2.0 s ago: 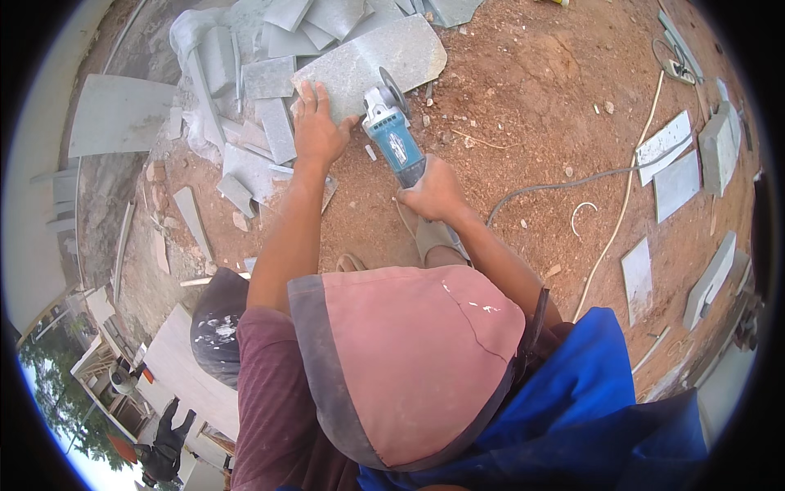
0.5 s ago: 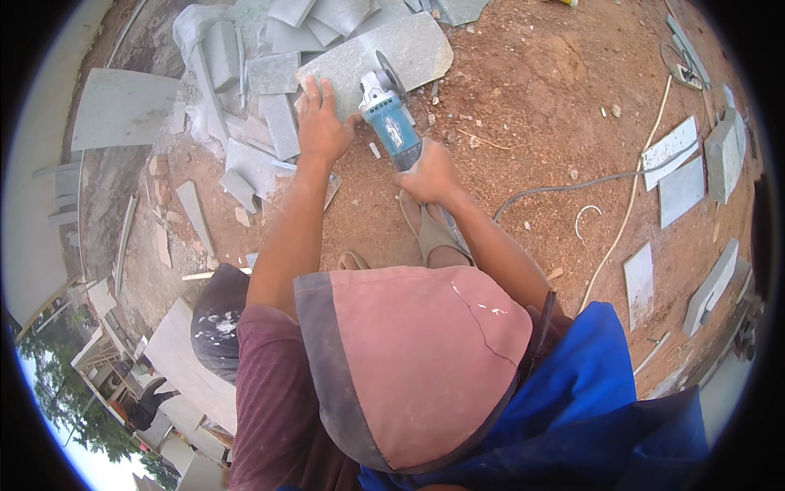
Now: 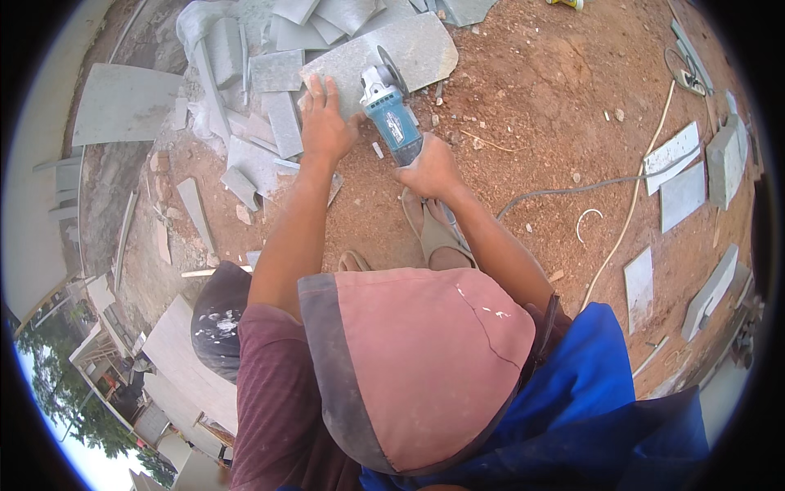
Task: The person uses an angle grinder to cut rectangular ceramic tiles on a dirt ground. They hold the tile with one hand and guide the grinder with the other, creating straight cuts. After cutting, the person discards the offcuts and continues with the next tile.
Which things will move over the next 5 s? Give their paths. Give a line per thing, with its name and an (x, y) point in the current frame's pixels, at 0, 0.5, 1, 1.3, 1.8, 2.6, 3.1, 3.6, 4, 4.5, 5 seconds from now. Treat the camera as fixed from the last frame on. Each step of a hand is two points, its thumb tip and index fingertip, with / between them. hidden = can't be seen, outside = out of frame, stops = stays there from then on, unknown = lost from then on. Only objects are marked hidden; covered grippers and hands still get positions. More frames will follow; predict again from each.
teal angle grinder: (392, 118) (389, 114) (386, 109) (382, 105) (380, 102) (377, 91) (376, 87) (376, 83) (375, 82) (375, 78) (381, 86)
right hand: (402, 169)/(416, 155) (397, 165)/(411, 152) (393, 158)/(407, 147) (391, 155)/(405, 144) (389, 153)/(405, 139) (389, 143)/(403, 135) (386, 139)/(401, 132) (382, 136)/(403, 129) (382, 134)/(401, 126) (381, 129)/(404, 124) (393, 138)/(410, 133)

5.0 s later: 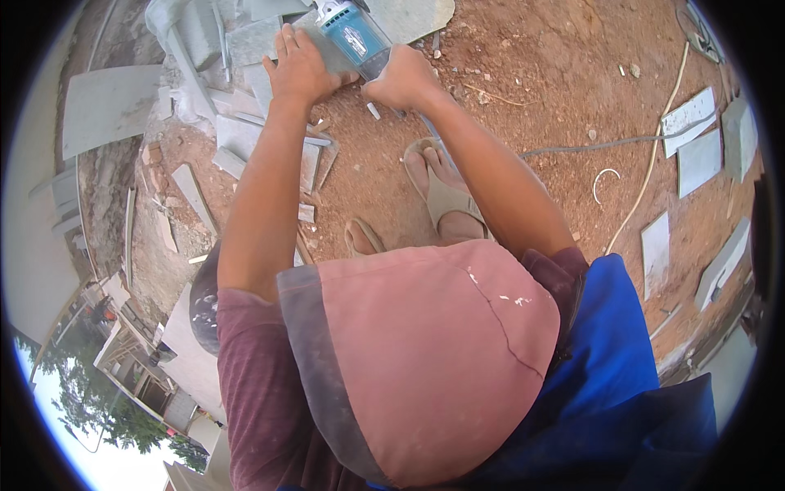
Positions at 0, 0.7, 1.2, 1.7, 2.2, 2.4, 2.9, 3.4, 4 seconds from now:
teal angle grinder: (355, 36) (363, 46) (372, 55) (378, 63) (385, 70) (388, 70) (394, 80) (407, 91) (419, 58)
right hand: (374, 89)/(392, 82) (386, 99)/(401, 90) (390, 110)/(403, 89) (397, 118)/(412, 103) (401, 126)/(420, 108) (404, 128)/(423, 111) (415, 134)/(429, 120) (422, 151)/(437, 128) (421, 120)/(434, 96)

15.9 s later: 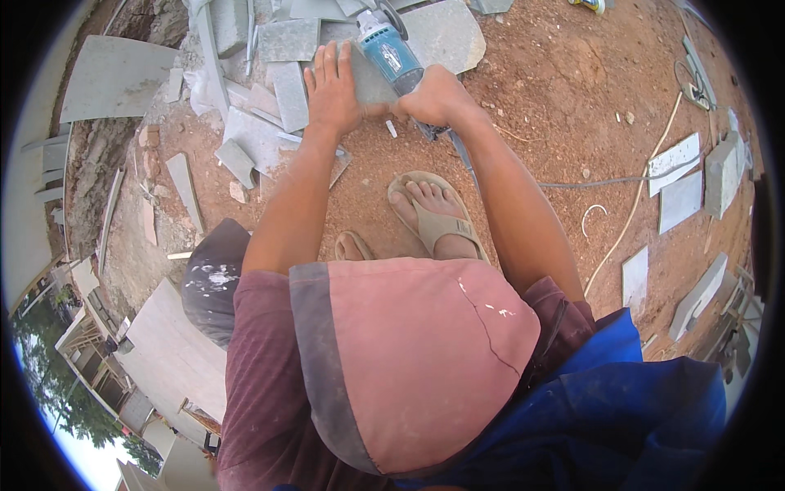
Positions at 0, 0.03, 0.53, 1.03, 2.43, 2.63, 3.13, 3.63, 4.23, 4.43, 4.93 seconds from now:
teal angle grinder: (389, 53) (389, 53) (391, 55) (392, 54) (394, 58) (396, 62) (397, 61) (399, 65) stops
right hand: (404, 114)/(420, 105) (404, 115)/(420, 105) (406, 118)/(423, 108) (405, 115)/(424, 106) (409, 120)/(426, 110) (410, 124)/(429, 113) (412, 123)/(428, 112) (413, 127)/(431, 115) stops

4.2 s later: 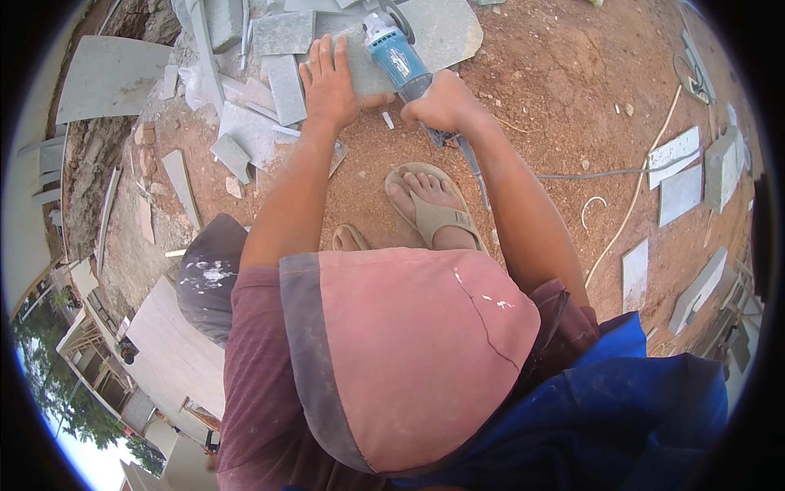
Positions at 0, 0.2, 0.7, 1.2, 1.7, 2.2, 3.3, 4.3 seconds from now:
teal angle grinder: (396, 58) (396, 60) (399, 61) (401, 64) (402, 67) (403, 69) (407, 75) (411, 80)
right hand: (412, 118)/(430, 111) (412, 120)/(431, 112) (414, 123)/(431, 109) (415, 126)/(432, 115) (417, 127)/(434, 116) (418, 129)/(436, 118) (423, 134)/(440, 124) (427, 139)/(441, 125)

